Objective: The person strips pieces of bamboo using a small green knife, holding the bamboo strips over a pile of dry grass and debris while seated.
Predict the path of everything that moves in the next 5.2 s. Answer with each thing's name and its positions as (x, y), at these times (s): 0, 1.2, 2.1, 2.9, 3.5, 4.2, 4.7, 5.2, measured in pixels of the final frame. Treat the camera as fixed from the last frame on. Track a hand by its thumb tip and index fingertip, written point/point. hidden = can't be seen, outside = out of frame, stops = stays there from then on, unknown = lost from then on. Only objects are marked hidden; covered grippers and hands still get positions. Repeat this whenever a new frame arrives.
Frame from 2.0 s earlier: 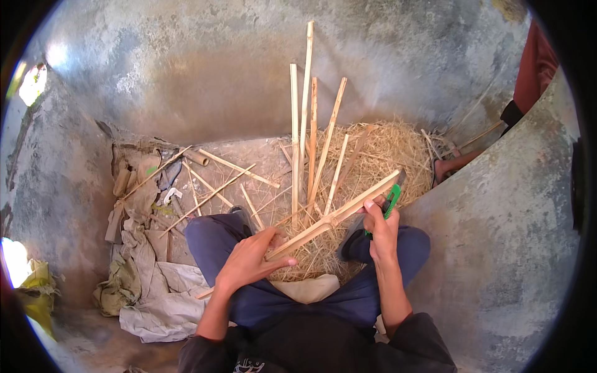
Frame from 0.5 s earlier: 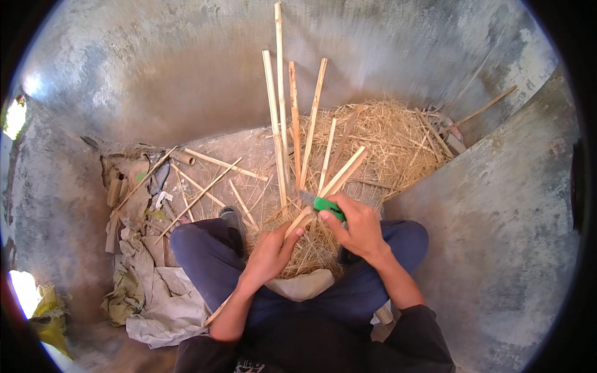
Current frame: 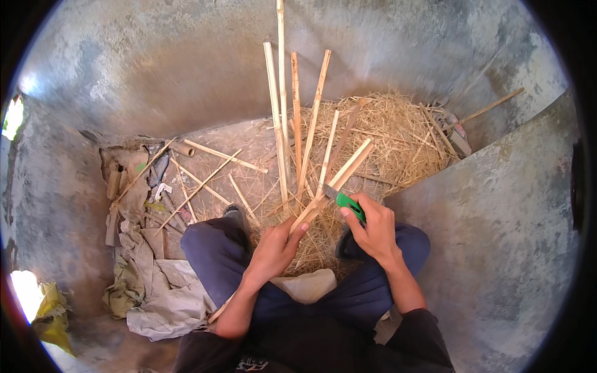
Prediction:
split bamboo strip: (300, 222) (282, 243) (289, 223) (275, 239) (286, 231) (287, 226) (208, 172) (207, 186)
green utility knife: (348, 203) (400, 157) (320, 215) (361, 154) (346, 177) (355, 181) (345, 204) (341, 206)
left hand: (306, 224)/(298, 233) (280, 249)/(276, 255) (296, 228)/(289, 229) (279, 246)/(272, 251) (286, 240)/(285, 247) (280, 224)/(299, 244) (217, 179)/(205, 171) (197, 194)/(200, 188)
right hand: (344, 208)/(350, 201) (395, 159)/(397, 157) (315, 221)/(322, 211) (366, 159)/(372, 154) (327, 183)/(325, 176) (356, 169)/(341, 172) (337, 217)/(345, 207) (337, 218)/(343, 207)

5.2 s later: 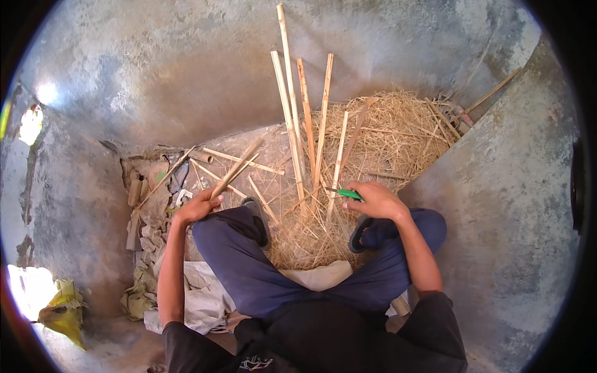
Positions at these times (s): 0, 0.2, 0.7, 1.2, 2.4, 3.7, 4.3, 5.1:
split bamboo strip: (221, 186) (193, 172) (224, 174) (288, 199) (299, 194) (296, 195) (295, 210) (283, 216)
green utility knife: (348, 194) (345, 197) (337, 169) (331, 186) (335, 184) (329, 186) (359, 161) (348, 164)
left hand: (212, 194)/(215, 189) (199, 183)/(196, 174) (231, 175)/(218, 180) (298, 204)/(283, 200) (306, 200)/(293, 196) (306, 198)/(294, 194) (302, 216)/(291, 213) (290, 219)/(275, 197)
right hand: (346, 205)/(350, 195) (343, 208)/(348, 198) (338, 176)/(337, 174) (324, 192)/(328, 182) (328, 188)/(333, 181) (321, 192)/(327, 182) (356, 159)/(361, 153) (342, 169)/(349, 165)

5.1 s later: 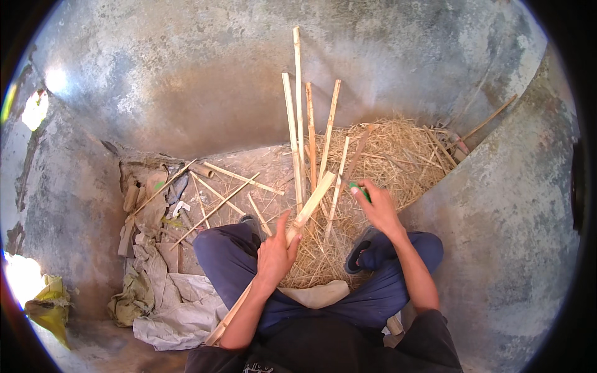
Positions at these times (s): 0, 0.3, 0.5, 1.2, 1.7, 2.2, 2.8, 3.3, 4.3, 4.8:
split bamboo strip: (292, 233) (307, 228) (314, 226) (318, 224) (306, 229) (306, 225) (307, 232) (267, 260) (254, 207) (263, 211)
green utility knife: (357, 188) (351, 199) (367, 185) (368, 189) (337, 212) (329, 223) (359, 193) (353, 222) (362, 189) (345, 199)
left hand: (299, 236)/(286, 214) (308, 238)/(307, 214) (311, 241)/(315, 218) (314, 244)/(320, 220) (313, 234)/(297, 220) (314, 230)/(302, 226) (312, 237)/(302, 233) (309, 235)/(300, 234) (297, 205)/(294, 195) (303, 213)/(302, 203)
right hand: (352, 193)/(358, 190) (338, 201)/(345, 190) (349, 187)/(354, 175) (348, 193)/(348, 187) (333, 215)/(336, 210) (323, 225)/(325, 217) (351, 193)/(356, 189) (354, 227)/(358, 223) (363, 198)/(368, 176) (344, 207)/(349, 186)

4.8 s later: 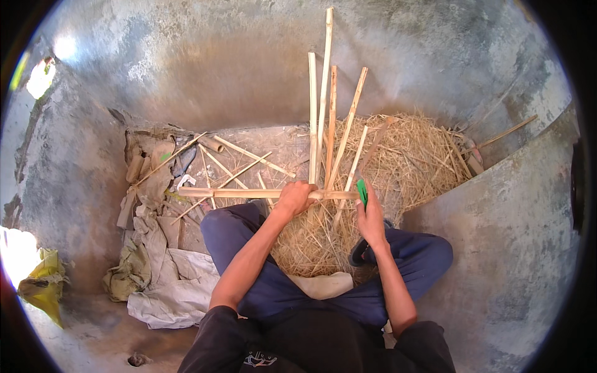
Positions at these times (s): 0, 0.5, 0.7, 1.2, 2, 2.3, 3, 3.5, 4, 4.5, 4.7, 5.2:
split bamboo strip: (274, 194) (309, 143) (310, 136) (309, 159) (295, 156) (307, 158) (415, 75) (404, 80) (381, 115) (328, 125) (310, 124) (359, 142)
green utility knife: (362, 191) (384, 182) (376, 174) (331, 164) (293, 147) (293, 144) (294, 143) (294, 147) (285, 143) (313, 149) (327, 142) (373, 161)
left hand: (316, 200)/(315, 189) (318, 150)/(311, 140) (320, 142)/(317, 134) (319, 155)/(305, 145) (292, 139)/(302, 147) (294, 139)/(300, 145) (297, 141)/(302, 145) (298, 146)/(303, 152) (286, 135)/(294, 146) (329, 148)/(309, 136) (341, 167)/(329, 145) (349, 193)/(351, 145)
right hand: (359, 200)/(368, 179) (382, 182)/(391, 169) (377, 178)/(383, 167) (332, 169)/(343, 159) (312, 211)/(312, 208) (330, 199)/(322, 204) (422, 74)/(407, 74) (410, 83)/(401, 86) (380, 122)/(362, 126) (329, 191)/(316, 193) (329, 206)/(318, 207) (371, 173)/(363, 161)

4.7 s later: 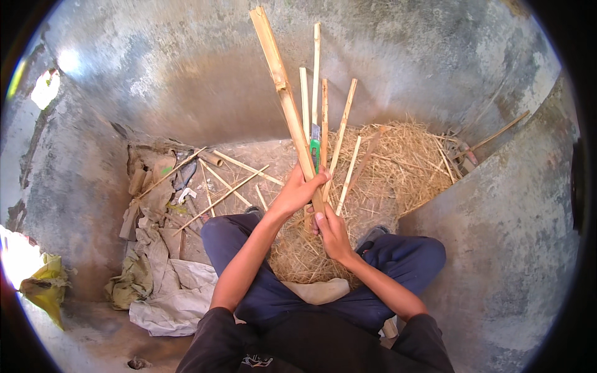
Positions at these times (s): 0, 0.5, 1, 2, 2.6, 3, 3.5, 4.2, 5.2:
split bamboo strip: (298, 135) (344, 149) (346, 180) (323, 219) (319, 220) (317, 220) (317, 219) (320, 222) (314, 211)
green utility knife: (315, 151) (359, 167) (402, 184) (389, 194) (364, 213) (360, 214) (355, 218) (369, 213) (361, 203)
left hand: (328, 174)/(318, 154) (337, 198)/(338, 153) (327, 206)/(341, 173) (334, 235)/(326, 209) (329, 222)/(316, 220) (328, 225)/(308, 225) (327, 222)/(309, 222) (326, 221)/(312, 226) (309, 212)/(305, 234)
right hand: (319, 211)/(309, 213) (357, 178)/(350, 167) (411, 168)/(405, 169) (376, 180)/(372, 182) (356, 210)/(349, 195) (355, 211)/(350, 202) (348, 212)/(350, 203) (347, 226)/(346, 225) (359, 207)/(360, 202)

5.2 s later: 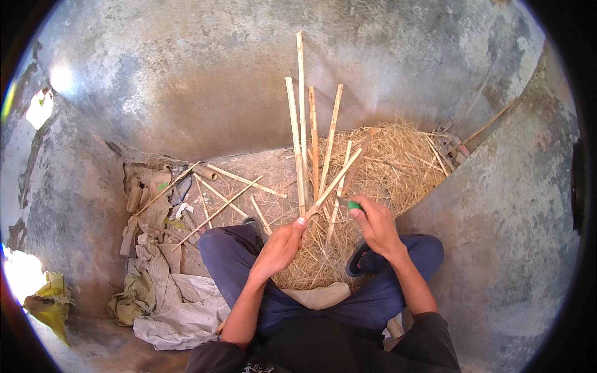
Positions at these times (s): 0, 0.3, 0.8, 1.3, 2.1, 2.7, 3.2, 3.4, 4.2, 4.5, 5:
split bamboo strip: (307, 216) (314, 220) (316, 220) (314, 221) (300, 244) (310, 237) (310, 236) (306, 240) (288, 243) (298, 243) (304, 243)
green utility knife: (353, 205) (341, 218) (342, 218) (346, 211) (352, 213) (340, 227) (345, 219) (361, 201) (387, 188) (374, 195) (374, 200)
left hand: (301, 218)/(300, 240) (308, 221)/(305, 240) (313, 223)/(313, 230) (309, 224)/(303, 242) (296, 238)/(306, 256) (314, 238)/(310, 251) (311, 239)/(305, 254) (307, 243)/(300, 259) (286, 247)/(287, 260) (297, 247)/(294, 259) (304, 246)/(298, 259)
right hand: (350, 210)/(352, 205) (336, 223)/(340, 214) (337, 223)/(341, 214) (343, 212)/(347, 203) (348, 216)/(353, 212) (333, 232)/(339, 223) (342, 221)/(348, 214) (354, 206)/(359, 201) (377, 185)/(380, 181) (352, 197)/(355, 190) (353, 199)/(359, 193)

